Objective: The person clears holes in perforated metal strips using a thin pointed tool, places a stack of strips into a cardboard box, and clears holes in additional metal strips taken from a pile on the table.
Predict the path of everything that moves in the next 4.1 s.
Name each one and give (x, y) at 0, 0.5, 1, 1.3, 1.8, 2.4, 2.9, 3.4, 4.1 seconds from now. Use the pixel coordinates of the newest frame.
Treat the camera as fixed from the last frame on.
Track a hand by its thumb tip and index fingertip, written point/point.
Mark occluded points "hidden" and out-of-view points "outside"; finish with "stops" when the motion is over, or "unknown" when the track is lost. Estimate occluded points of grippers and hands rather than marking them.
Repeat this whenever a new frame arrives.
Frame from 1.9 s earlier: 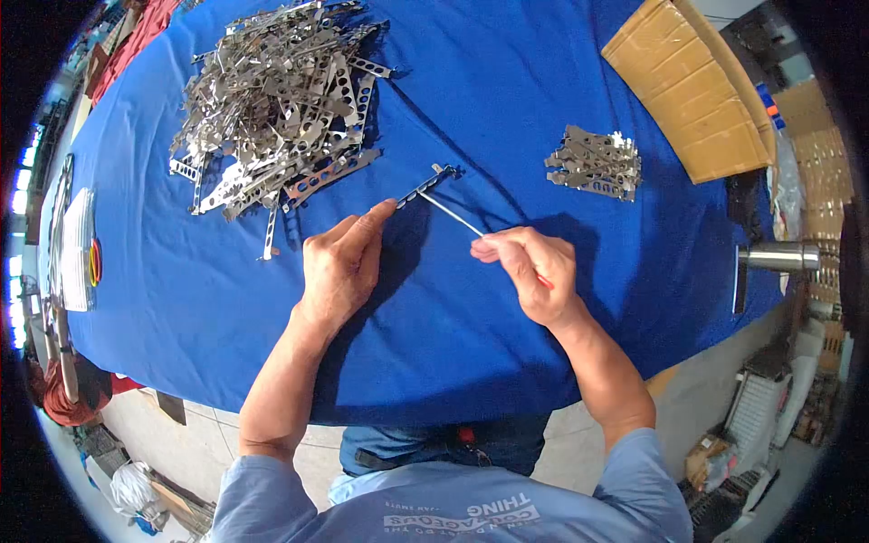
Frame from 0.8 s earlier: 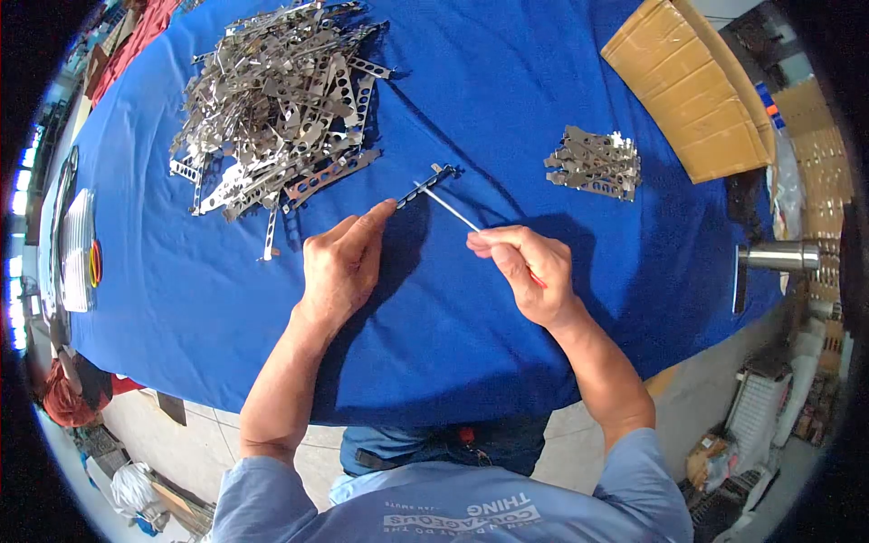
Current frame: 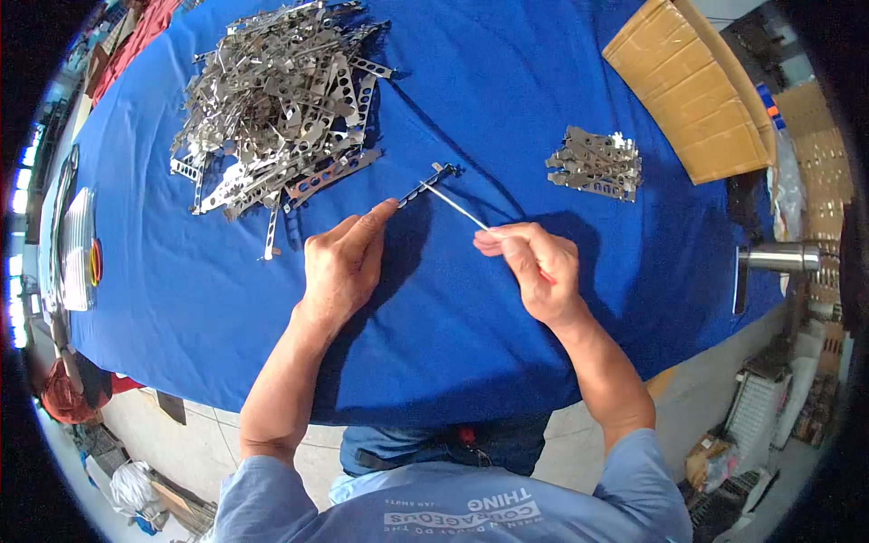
thin pointed metal tool with red handle: (479, 224) (479, 229) (478, 225) (474, 237) (469, 240) (470, 236) (463, 232) (475, 235) (491, 220)
perforated metal strip: (418, 190) (418, 191) (418, 192) (419, 192) (422, 194) (420, 192) (420, 192) (421, 191) (440, 177)
left hand: (378, 226)/(393, 200) (379, 227)/(393, 201) (379, 227)/(394, 202) (380, 225)/(394, 200) (380, 227)/(395, 201) (378, 227)/(392, 205) (379, 226)/(393, 203) (381, 225)/(396, 201) (403, 207)/(414, 185)
right hand: (499, 241)/(489, 239) (498, 243)/(489, 243) (496, 239)/(487, 241) (500, 250)/(487, 252) (486, 258)/(482, 252) (491, 254)/(483, 251) (480, 256)/(479, 249) (488, 255)/(486, 249) (505, 234)/(499, 236)

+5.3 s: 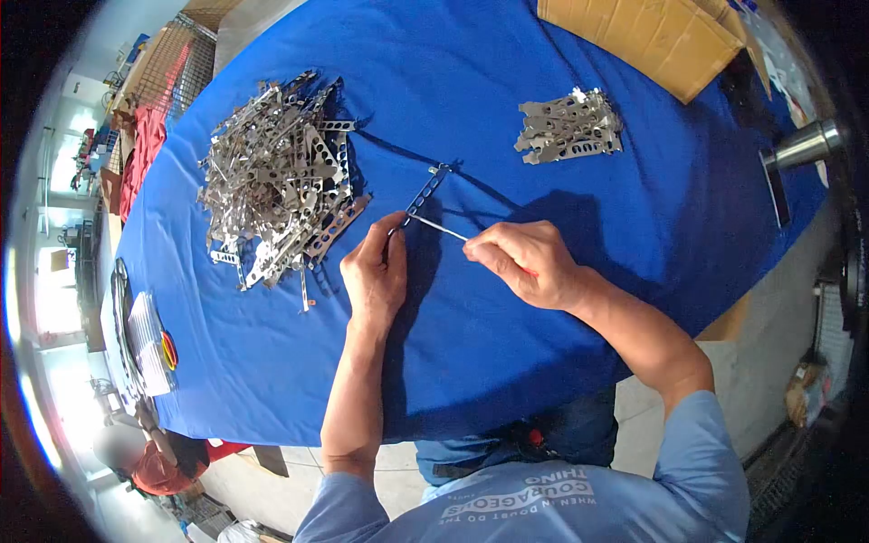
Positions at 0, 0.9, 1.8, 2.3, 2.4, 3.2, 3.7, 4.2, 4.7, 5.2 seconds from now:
right hand: (473, 251)/(479, 249) (472, 256)/(477, 249) (475, 248)/(477, 240) (468, 256)/(470, 251) (476, 246)/(478, 244) (472, 247)/(476, 245) (464, 262)/(463, 253) stops

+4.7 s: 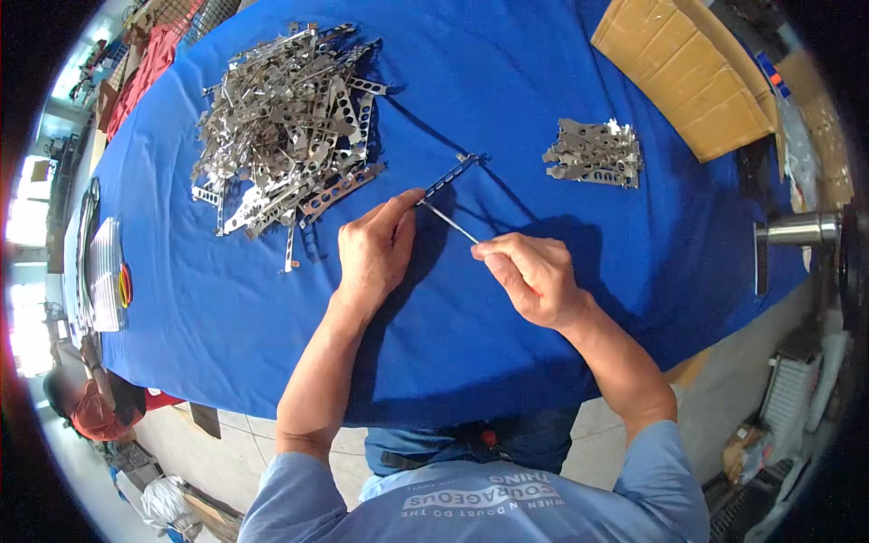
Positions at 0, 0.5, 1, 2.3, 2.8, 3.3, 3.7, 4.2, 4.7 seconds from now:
thin pointed metal tool with red handle: (472, 239) (471, 235) (476, 236) (466, 238) (484, 238) (493, 244) (492, 242) (492, 239) (488, 231)
perforated metal strip: (440, 183) (439, 183) (440, 183) (442, 182) (440, 148) (592, 139) hidden hidden hidden
small stack of perforated metal strips: (593, 153) (593, 153) (593, 153) (593, 153) (593, 153) (593, 153) (606, 153) (599, 149) (610, 104)
left hand: (408, 211)/(418, 192) (407, 213)/(416, 194) (408, 213)/(415, 193) (409, 214)/(418, 193) (405, 173)/(409, 154) (586, 146)/(582, 111) (604, 204)/(631, 109) (585, 158)/(639, 110) (608, 124)/(655, 59)
right hand: (480, 264)/(485, 253) (480, 259)/(482, 247) (483, 254)/(486, 247) (477, 261)/(480, 251) (491, 262)/(499, 262) (492, 266)/(505, 264) (490, 259)/(486, 242) (488, 258)/(504, 258) (486, 255)/(499, 255)

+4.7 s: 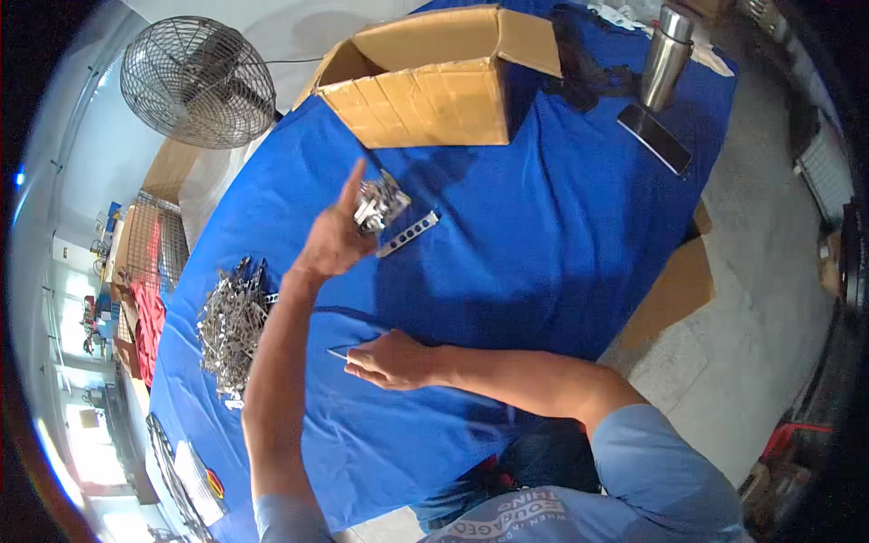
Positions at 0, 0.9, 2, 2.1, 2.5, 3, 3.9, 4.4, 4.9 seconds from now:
thin pointed metal tool with red handle: (344, 357) (345, 351) (345, 353) (346, 351) (348, 357) (345, 359) (350, 325) stops
perforated metal strip: (409, 233) (409, 233) (461, 54) hidden hidden hidden hidden hidden hidden
large pile of perforated metal strips: (231, 330) (231, 330) (231, 330) (231, 330) (231, 330) (239, 348) (249, 348) (250, 343) (249, 341)
left hand: (367, 233)/(354, 156) (442, 34)/(443, 14) (449, 49)/(457, 42) (424, 41)/(423, 30) (263, 326)/(257, 306) (289, 382)/(279, 364) (260, 327)/(227, 306) (253, 351)/(226, 329) (239, 370)/(230, 354)
right hand: (350, 372)/(364, 364) (349, 372)/(364, 366) (350, 371)/(357, 360) (349, 373)/(349, 358) (350, 363)/(363, 361) (345, 358)/(356, 360) (352, 310)/(358, 323) stops

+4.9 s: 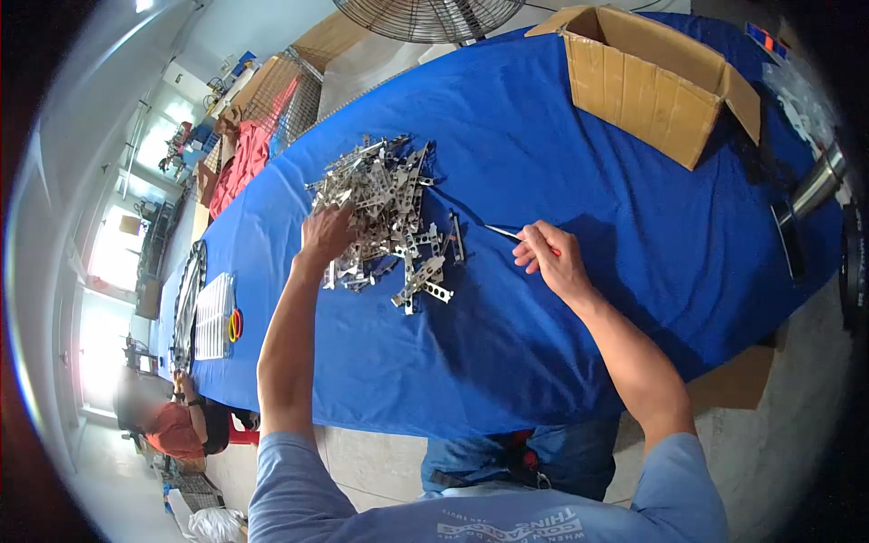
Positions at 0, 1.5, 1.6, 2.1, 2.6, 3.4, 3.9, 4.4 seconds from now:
left hand: (351, 229)/(350, 211) (395, 260)/(392, 235) (390, 263)/(384, 228) (438, 263)/(449, 237) (382, 195)/(382, 189) (430, 244)/(434, 229) (397, 252)/(398, 243) (426, 265)/(426, 272)

